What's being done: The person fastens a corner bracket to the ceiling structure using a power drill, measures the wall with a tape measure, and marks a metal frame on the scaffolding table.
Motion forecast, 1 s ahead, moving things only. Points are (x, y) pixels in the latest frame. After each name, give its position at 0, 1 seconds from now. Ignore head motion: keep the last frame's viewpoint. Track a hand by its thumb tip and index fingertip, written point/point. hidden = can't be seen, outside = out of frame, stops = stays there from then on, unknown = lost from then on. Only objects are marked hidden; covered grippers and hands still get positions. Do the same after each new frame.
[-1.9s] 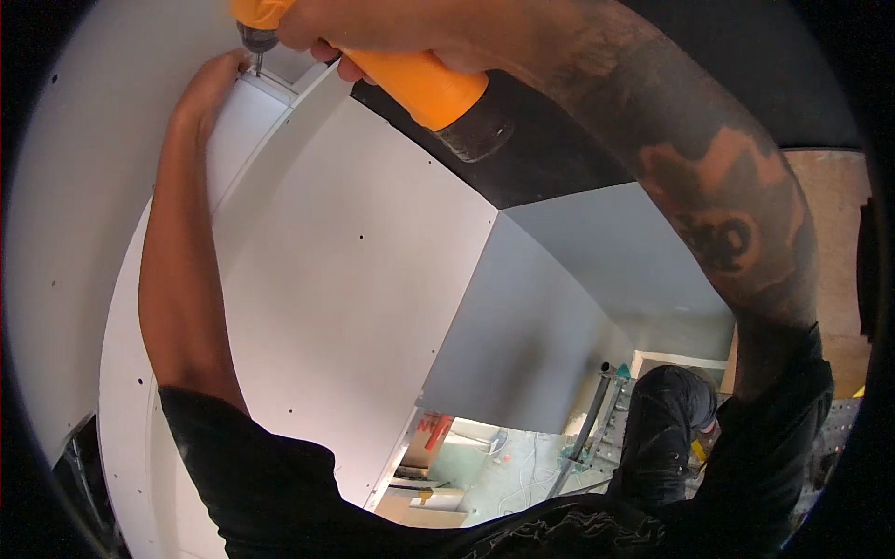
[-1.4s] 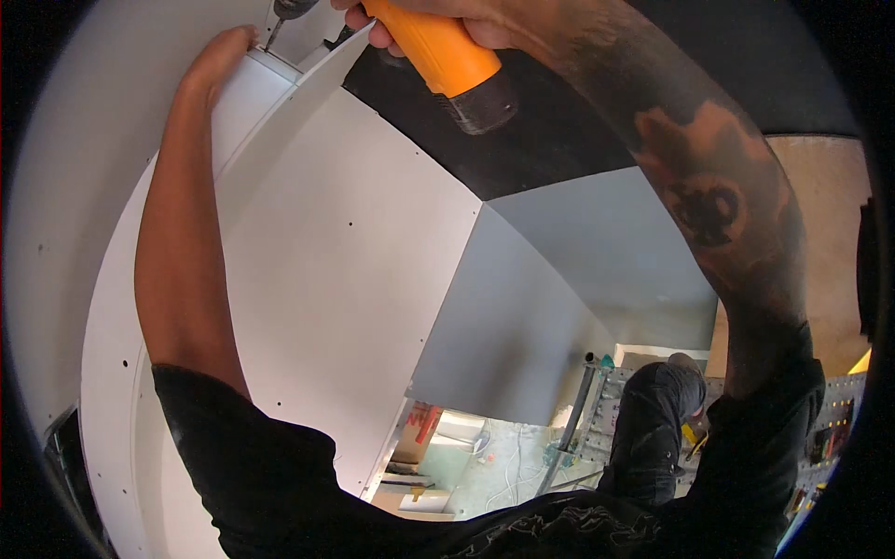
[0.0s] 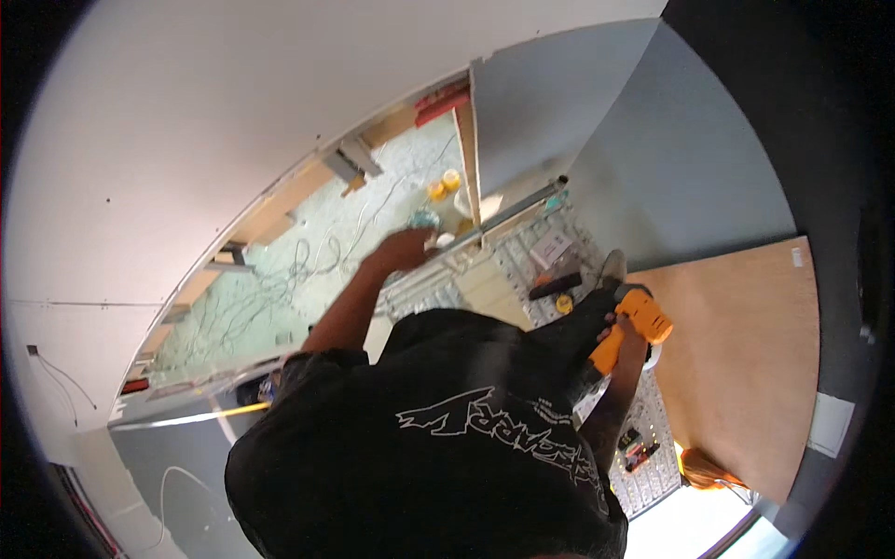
orange cordless drill: (633, 321) (592, 346)
left hand: (437, 248)/(433, 233) (277, 29)/(222, 12)
right hand: (621, 313)/(622, 306) (579, 337)/(589, 331)

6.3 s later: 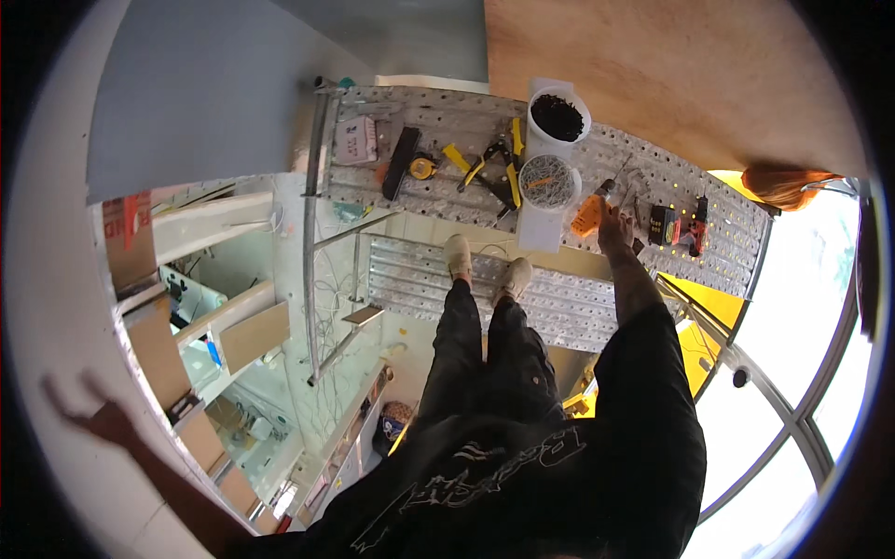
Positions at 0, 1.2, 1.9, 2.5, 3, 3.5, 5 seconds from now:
yellow and black tape measure: (422, 168) (422, 168) (422, 168) (422, 168) (416, 163) (560, 437) (730, 475)
right hand: (607, 221)/(603, 195) (548, 354)/(558, 343) (555, 374)/(554, 364) (552, 407)/(553, 395) (548, 378)/(559, 364) (532, 349)/(550, 307) (665, 381)/(666, 365)

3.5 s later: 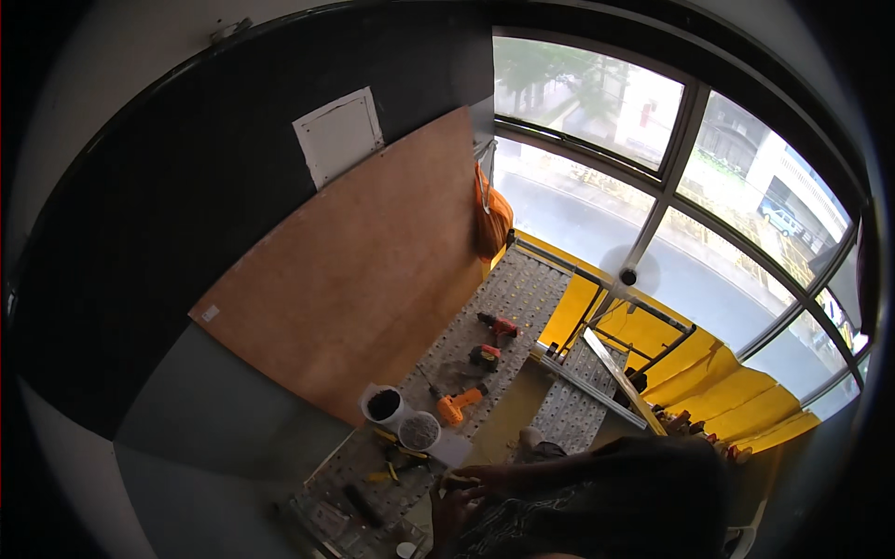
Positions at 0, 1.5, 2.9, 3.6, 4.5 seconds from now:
yellow and black tape measure: (450, 485) (597, 338) (561, 180) (524, 159) (628, 305)
left hand: (464, 496)/(449, 480) (406, 454)/(408, 447) (137, 215)/(167, 217) (111, 294)/(125, 282) (167, 480)/(175, 478)
right hand: (466, 486)/(456, 468) (569, 386)/(556, 385) (540, 187)/(522, 164) (520, 171)/(493, 135) (609, 355)/(593, 344)

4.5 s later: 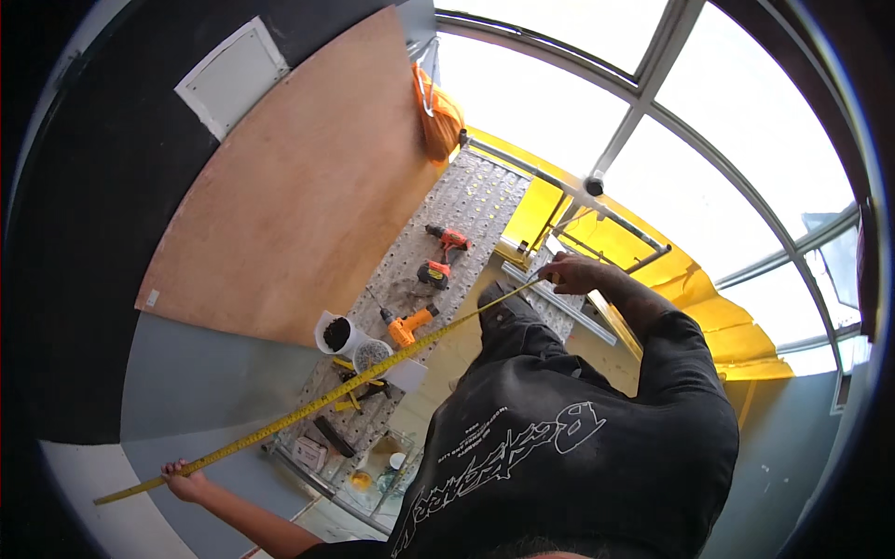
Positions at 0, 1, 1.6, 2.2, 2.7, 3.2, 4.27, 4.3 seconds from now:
yellow and black tape measure: (551, 275) (496, 310) (421, 323) (418, 376) (439, 409) (458, 477) hidden hidden
left hand: (161, 467)/(165, 463) (177, 443)/(180, 435) (316, 325)/(335, 315) (381, 340)/(406, 348) (444, 381)/(443, 382) (445, 450)/(453, 452) (452, 515)/(462, 511) (445, 520)/(455, 517)
right hand: (559, 289)/(541, 274) (521, 305)/(498, 271) (436, 330)/(408, 289) (415, 326)/(406, 309) (465, 302)/(463, 306) (493, 322)/(488, 314) (499, 403)/(498, 396) (491, 411)/(490, 403)

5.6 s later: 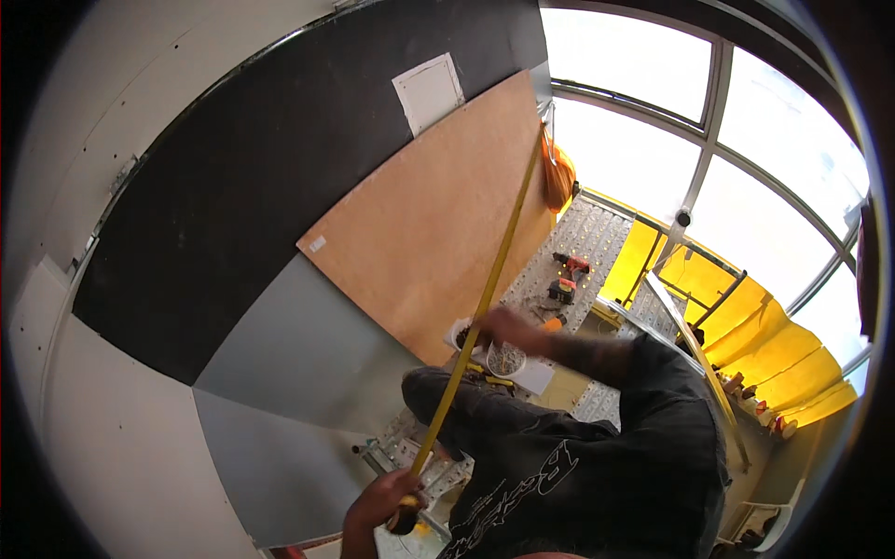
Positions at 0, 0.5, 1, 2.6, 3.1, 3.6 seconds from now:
yellow and black tape measure: (404, 516) (301, 472) (269, 370) (144, 427) (126, 425) (99, 368)
left hand: (414, 474)/(420, 484) (321, 436)/(330, 442) (288, 323)/(294, 334) unknown
right hand: (479, 321)/(479, 331) (546, 129)/(542, 128) (458, 75)/(451, 80) (445, 1)/(443, 7) outside outside

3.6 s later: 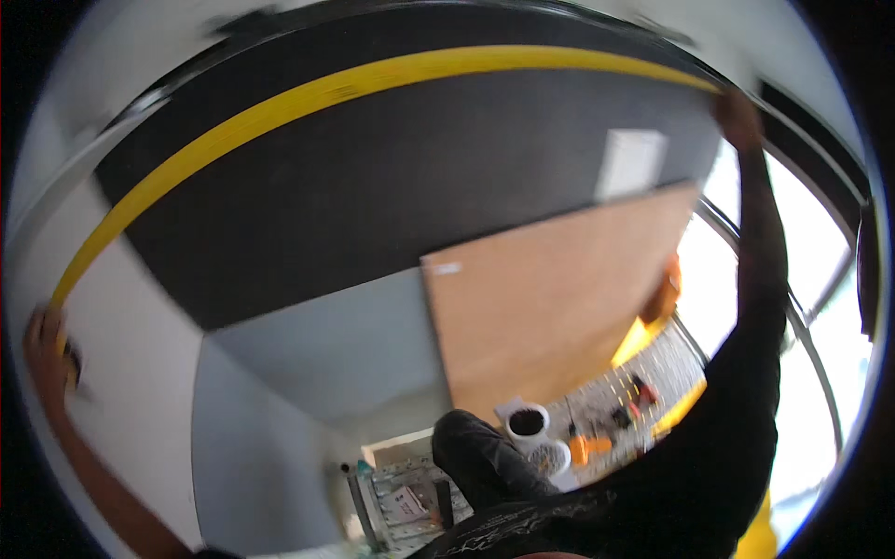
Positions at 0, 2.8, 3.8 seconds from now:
yellow and black tape measure: (67, 363) (34, 359) (74, 269)
left hand: (56, 297)/(54, 297) (28, 295)/(27, 259) (56, 205)/(52, 247)
right hand: (718, 97)/(719, 93) (694, 66)/(700, 69) (709, 57)/(703, 64)

